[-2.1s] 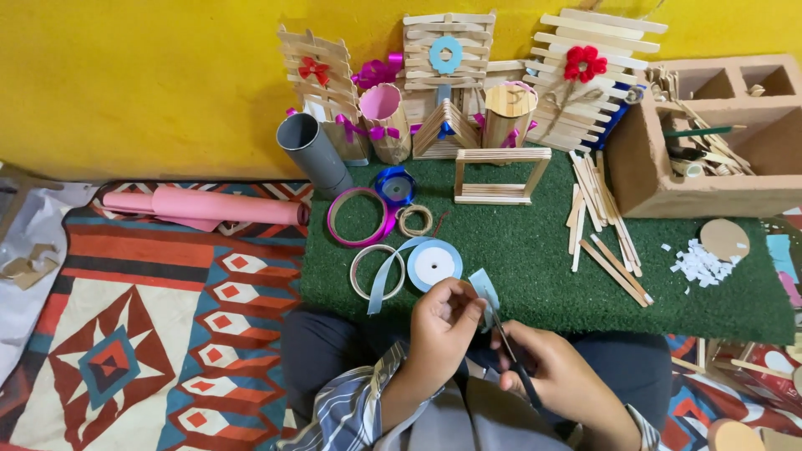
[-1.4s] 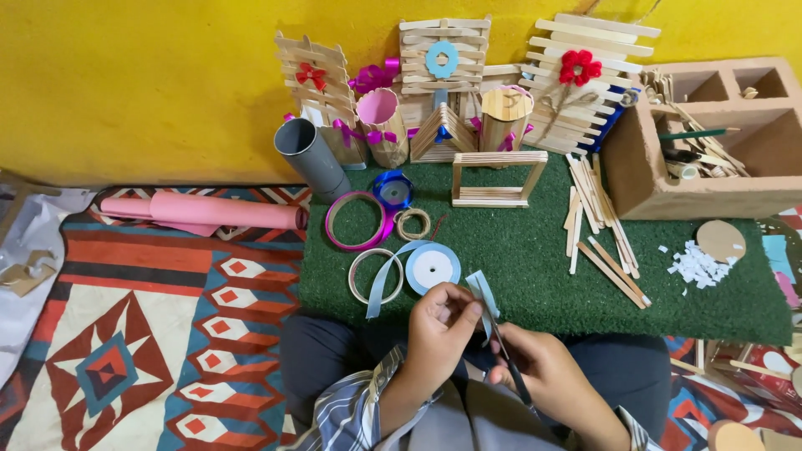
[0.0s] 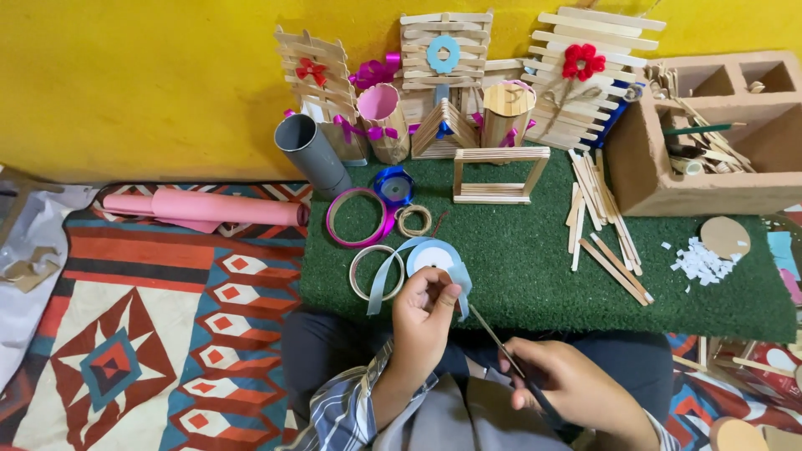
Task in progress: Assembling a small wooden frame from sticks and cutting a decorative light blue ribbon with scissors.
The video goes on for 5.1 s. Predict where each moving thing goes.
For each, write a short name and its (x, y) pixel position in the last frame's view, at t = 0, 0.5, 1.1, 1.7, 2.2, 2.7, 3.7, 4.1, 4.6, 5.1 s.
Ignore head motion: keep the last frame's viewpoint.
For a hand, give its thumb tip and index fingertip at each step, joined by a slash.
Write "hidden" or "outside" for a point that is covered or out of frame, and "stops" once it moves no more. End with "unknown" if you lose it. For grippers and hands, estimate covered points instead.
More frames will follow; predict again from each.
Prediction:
black-handled scissors: (514, 363) (514, 363) (500, 352) (498, 348) (497, 350) (520, 360) (502, 347) (504, 351) (501, 351) (545, 363)
light blue ribbon piece: (460, 284) (465, 287) (484, 298) (480, 295) (475, 290) (458, 282) (483, 298) (484, 297) (480, 299) (460, 282)
left hand: (458, 288)/(453, 283) (460, 288)/(458, 285) (481, 304)/(477, 305) (477, 301)/(475, 298) (470, 293)/(468, 287) (450, 281)/(448, 275) (482, 305)/(479, 299) (479, 303)/(477, 299) (473, 297)/(471, 287) (451, 285)/(449, 272)
right hand: (503, 405)/(510, 378) (505, 403)/(510, 375) (483, 379)/(490, 358) (477, 376)/(492, 360) (477, 380)/(481, 345) (510, 404)/(514, 369) (487, 377)/(493, 361) (485, 374)/(498, 360) (483, 381)/(486, 355) (540, 408)/(535, 381)

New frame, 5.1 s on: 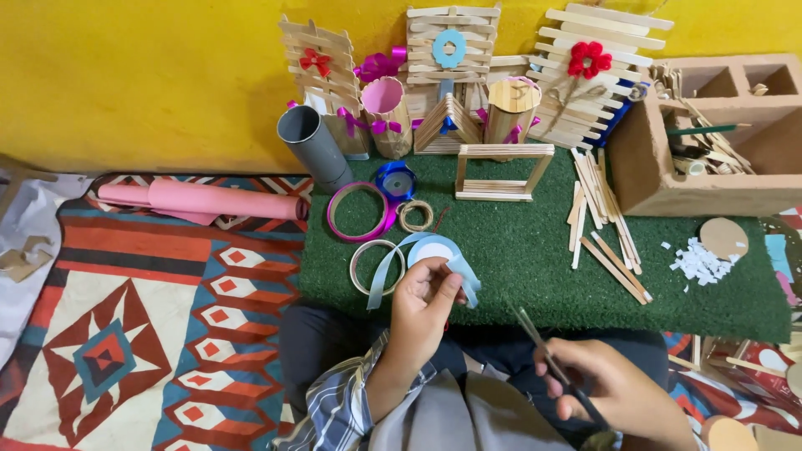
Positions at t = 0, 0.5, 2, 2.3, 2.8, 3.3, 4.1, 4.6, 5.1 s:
black-handled scissors: (551, 361) (522, 358) (510, 348) (513, 355) (540, 369) (522, 354) (509, 342) (508, 340) (559, 334)
light blue ribbon piece: (466, 278) (475, 284) (492, 295) (489, 293) (477, 284) (492, 294) (498, 297) (497, 296) (471, 281)
left hand: (457, 280)/(456, 268) (469, 291)/(466, 278) (488, 301)/(485, 286) (480, 295)/(476, 282) (470, 287)/(465, 275) (486, 303)/(478, 280) (492, 310)/(487, 282) (490, 305)/(486, 284) (462, 282)/(461, 276)
right hand: (546, 406)/(540, 379) (513, 399)/(517, 371) (487, 371)/(501, 353) (495, 381)/(497, 351) (538, 410)/(533, 383) (508, 392)/(508, 364) (491, 370)/(498, 354) (486, 367)/(500, 351) (531, 348)/(541, 328)

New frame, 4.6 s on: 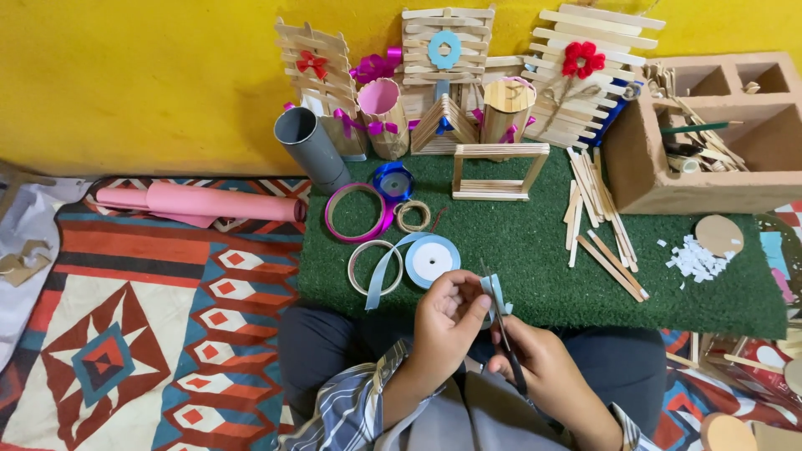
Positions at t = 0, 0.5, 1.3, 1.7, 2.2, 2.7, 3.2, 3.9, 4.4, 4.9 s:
black-handled scissors: (504, 338) (555, 331) (515, 350) (515, 352) (508, 344) (503, 337) (502, 341) (518, 357) (510, 348) (506, 340)
light blue ribbon piece: (493, 294) (467, 280) (470, 279) (470, 280) (492, 298) (492, 296) (487, 294) (471, 282) (491, 297) (494, 301)
left hand: (486, 304)/(481, 283) (458, 281)/(457, 275) (466, 289)/(465, 283) (464, 285)/(462, 282) (484, 301)/(484, 297) (484, 302)/(485, 296) (479, 292)/(478, 287) (463, 282)/(461, 274) (482, 298)/(481, 291) (486, 305)/(486, 297)
right hand: (483, 366)/(496, 350) (527, 346)/(537, 327) (504, 386)/(512, 365) (499, 382)/(507, 361) (492, 367)/(490, 344) (486, 364)/(494, 348) (486, 368)/(488, 346) (508, 395)/(514, 372) (491, 370)/(493, 347) (490, 367)/(495, 350)

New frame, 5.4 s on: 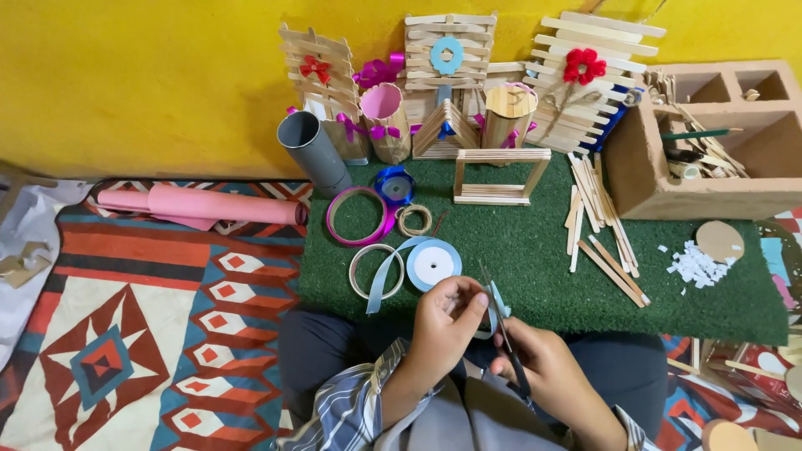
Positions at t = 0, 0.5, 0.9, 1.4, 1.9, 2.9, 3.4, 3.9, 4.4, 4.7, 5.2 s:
black-handled scissors: (506, 343) (526, 344) (538, 365) (513, 359) (506, 341) (506, 342) (506, 340) (509, 337) (510, 339) (510, 337) (508, 319)
light blue ribbon piece: (495, 304) (477, 292) (475, 287) (490, 301) (499, 303) (499, 311) (496, 315) (500, 324) (498, 329) (498, 329) (482, 298)
left hand: (484, 302)/(484, 294) (469, 287)/(468, 282) (469, 287)/(465, 277) (483, 301)/(476, 280) (492, 313)/(487, 289) (490, 312)/(490, 305) (489, 309)/(490, 303) (493, 319)/(494, 308) (493, 317)/(493, 307) (495, 315)/(494, 306) (478, 293)/(478, 287)
right hand: (484, 368)/(500, 355) (504, 365)/(514, 347) (525, 406)/(530, 374) (494, 385)/(500, 363) (489, 367)/(490, 350) (488, 373)/(494, 355) (485, 369)/(499, 357) (493, 369)/(495, 357) (495, 373)/(496, 356) (493, 365)/(505, 360) (494, 346)/(501, 335)

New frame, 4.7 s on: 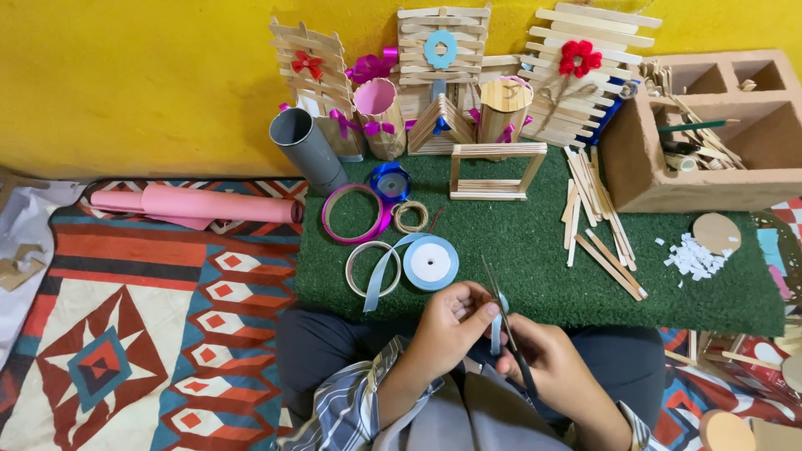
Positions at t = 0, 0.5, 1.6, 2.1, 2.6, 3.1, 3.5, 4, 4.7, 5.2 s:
black-handled scissors: (509, 333) (506, 316) (496, 313) (505, 299) (525, 266) (516, 265) stops
light blue ribbon piece: (496, 326) (480, 294) (482, 304) (476, 290) (451, 284) (465, 281) (489, 278) (487, 294) (515, 299) (501, 298)
thin light blue ribbon strip: hidden (516, 278) (513, 291) (520, 279) (588, 246) stops
left hand: (493, 311)/(492, 302) (475, 289)/(476, 284) (481, 297)/(477, 293) (470, 280)/(472, 278) (434, 257)/(431, 256) (459, 277)/(444, 261) (418, 266)/(412, 254) (471, 282)/(471, 277) (497, 302)/(504, 290) (498, 302)/(500, 299)
right hand: (492, 363)/(503, 357) (492, 343)/(499, 332) (486, 349)/(488, 334) (509, 335)/(487, 295) (519, 299)/(542, 274) (477, 304)/(476, 290) (502, 305)/(497, 303) (508, 312)/(503, 317) (534, 309)/(524, 309) (508, 309)/(511, 291)

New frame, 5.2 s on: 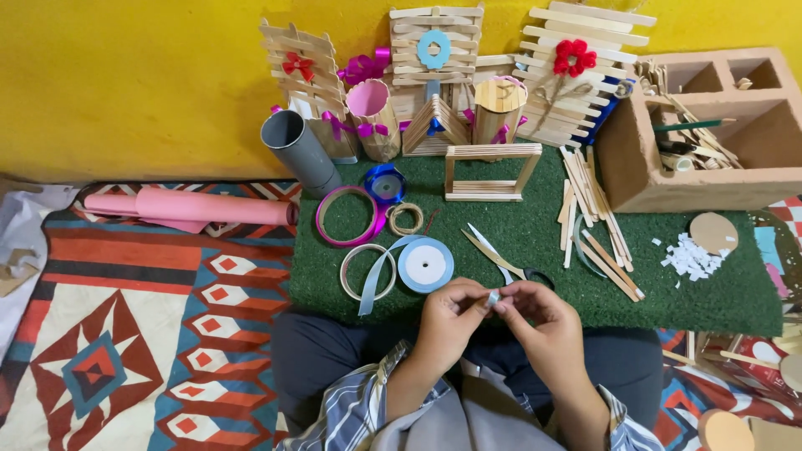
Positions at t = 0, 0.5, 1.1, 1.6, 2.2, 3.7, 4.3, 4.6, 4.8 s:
light blue ribbon piece: (493, 298) (483, 299) (482, 296) (481, 296) (487, 311) (503, 318) (508, 333) stops
left hand: (490, 303)/(491, 299) (483, 299)/(492, 299) (479, 303)/(480, 279) (478, 303)/(474, 276) (497, 339)/(510, 332) (497, 324)/(496, 319) (505, 332)/(497, 340) (502, 336)/(498, 340) (505, 339)/(499, 342)
right hand: (500, 309)/(503, 292) (497, 309)/(501, 296) (496, 314)/(496, 300) (524, 297)/(520, 296) (504, 344)/(502, 321) (523, 308)/(520, 307) (505, 317)/(504, 316) (522, 302)/(520, 302) (519, 304)/(518, 303)

